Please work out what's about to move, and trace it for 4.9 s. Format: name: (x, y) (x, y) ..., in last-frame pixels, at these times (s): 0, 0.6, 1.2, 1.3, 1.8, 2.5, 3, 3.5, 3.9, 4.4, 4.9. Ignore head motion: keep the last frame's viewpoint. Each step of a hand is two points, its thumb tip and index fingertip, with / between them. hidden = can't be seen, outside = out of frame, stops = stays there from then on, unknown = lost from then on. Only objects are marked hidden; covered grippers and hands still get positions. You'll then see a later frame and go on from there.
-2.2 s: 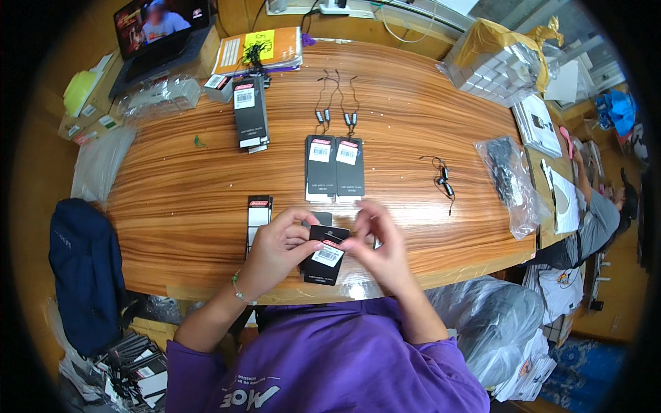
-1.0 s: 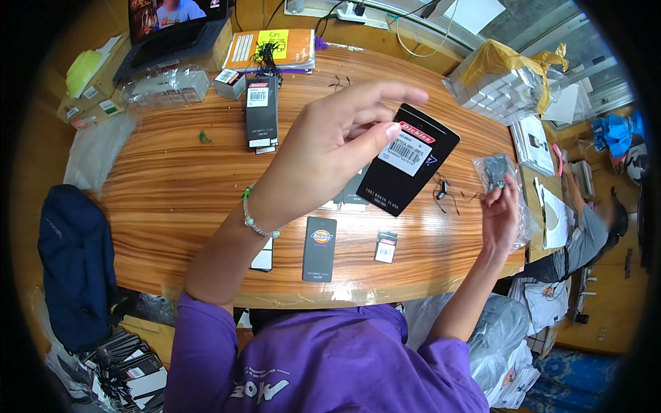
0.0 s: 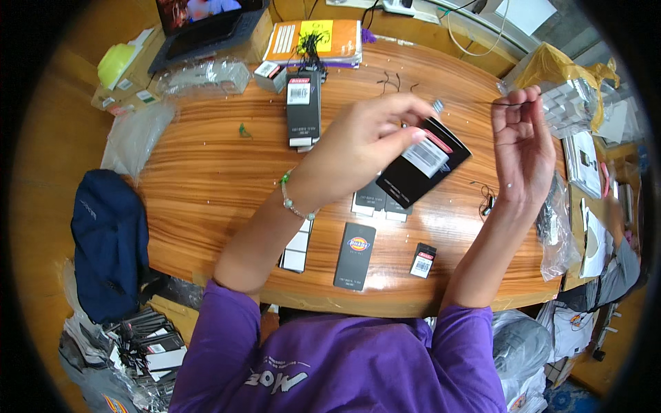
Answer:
black hang tag with small barcode tag: (423, 163) (396, 104) (411, 104) (411, 105) (405, 99) (423, 133) (495, 223) (501, 209) (463, 193) (410, 175) (401, 172)
black string with seal: (511, 104) (412, 128) (410, 112) (408, 112) (411, 134) (419, 123) (484, 166) (486, 159) (440, 145) (417, 132) (413, 131)
narrow tag with white panels: (296, 246) (296, 246) (296, 246) (296, 246) (296, 246) (296, 246) (296, 246) (306, 241) (359, 181) (414, 147) (422, 109)
left hand: (417, 136)/(427, 120) (382, 96)/(383, 70) (395, 108)/(400, 88) (394, 110)/(399, 93) (391, 108)/(399, 89) (388, 123)/(411, 113) (337, 203)/(343, 161) (302, 219)/(301, 199) (327, 131)/(337, 109) (400, 130)/(400, 94) (396, 125)/(401, 106)
right hand: (543, 107)/(537, 93) (421, 115)/(424, 121) (419, 121)/(424, 122) (419, 121)/(424, 122) (410, 102)/(415, 99) (443, 96)/(430, 99) (534, 122)/(525, 99) (551, 141)/(536, 110) (471, 124)/(467, 103) (424, 126)/(429, 108) (424, 123)/(436, 101)

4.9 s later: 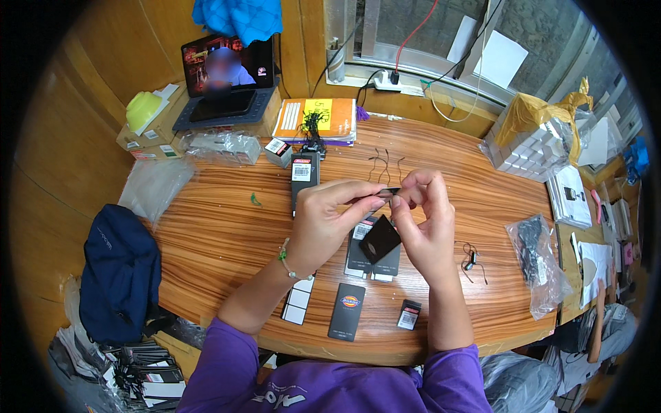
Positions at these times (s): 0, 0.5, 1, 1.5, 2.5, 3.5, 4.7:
black hang tag with small barcode tag: (379, 240) (387, 243) (384, 229) (409, 244) (386, 227) (375, 246) (399, 229)
black string with seal: (393, 204) (392, 208) (425, 192) (433, 204) (425, 210) (383, 210) (419, 172)
narrow tag with white panels: (378, 199) (387, 190) (397, 218) (428, 263) (401, 223) (377, 263) (392, 229)
left hand: (375, 202)/(379, 187) (373, 204)/(383, 192) (378, 212)/(384, 210) (408, 255)/(390, 213) (385, 212)/(386, 200) (376, 203)/(379, 197) (390, 205)/(380, 191)
right hand: (398, 199)/(406, 181) (396, 194)/(391, 179) (467, 165)/(459, 168) (480, 178)/(473, 173) (455, 187)/(452, 164) (389, 216)/(399, 200) (407, 175)/(392, 190)

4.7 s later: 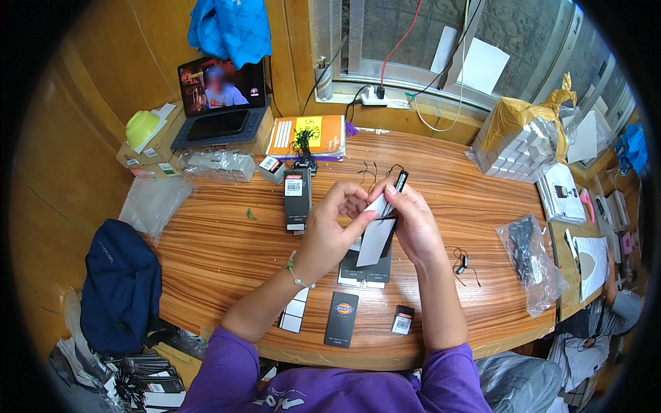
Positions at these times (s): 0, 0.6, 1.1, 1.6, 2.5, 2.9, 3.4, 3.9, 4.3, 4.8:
black hang tag with small barcode tag: (386, 235) (373, 239) (379, 248) (347, 239) (348, 255) (351, 255) stops
black string with seal: (401, 181) (415, 185) (421, 176) (398, 198) (361, 205) (361, 205) (358, 208) (364, 208) stops
narrow tag with white panels: (375, 233) (374, 234) (366, 242) (345, 243) (339, 279) (341, 281) (344, 281) hidden hidden hidden
small barcode tag: (403, 320) (403, 320) (403, 320) (403, 320) (403, 320) (403, 320) (403, 320) (403, 320) (407, 319) (392, 330)
left hand: (376, 213)/(365, 200) (387, 247)/(381, 222) (375, 232)/(373, 209) (357, 207)/(370, 213) (352, 240)/(348, 225) (359, 240)/(352, 224) (351, 247)/(335, 213) (339, 329)/(341, 293) (341, 319)/(336, 298) (340, 310)/(340, 307)
right hand: (390, 184)/(376, 199) (411, 181)/(389, 205) (421, 172)/(402, 193) (449, 155)/(436, 168) (365, 141)/(360, 153) (367, 140)/(361, 151) (362, 159)/(360, 163) (406, 322)/(416, 304) (409, 322)/(416, 309) (397, 325)/(405, 317)

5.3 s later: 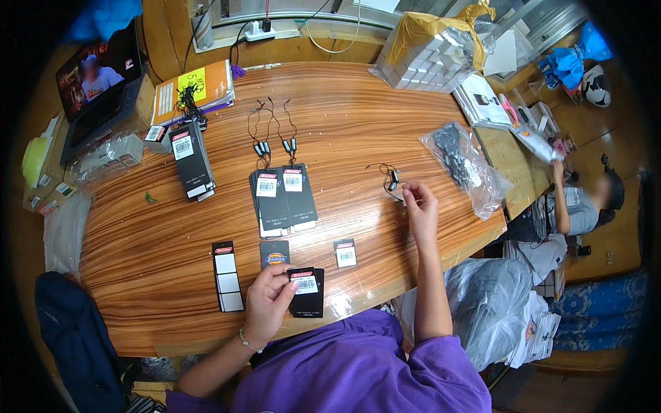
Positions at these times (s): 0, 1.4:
small barcode tag: (304, 282) (305, 296)
second black string with seal: (393, 186) (308, 288)
left hand: (294, 283)/(293, 270) (289, 294)/(291, 288)
right hand: (405, 192)/(403, 188) (307, 288)/(305, 279)

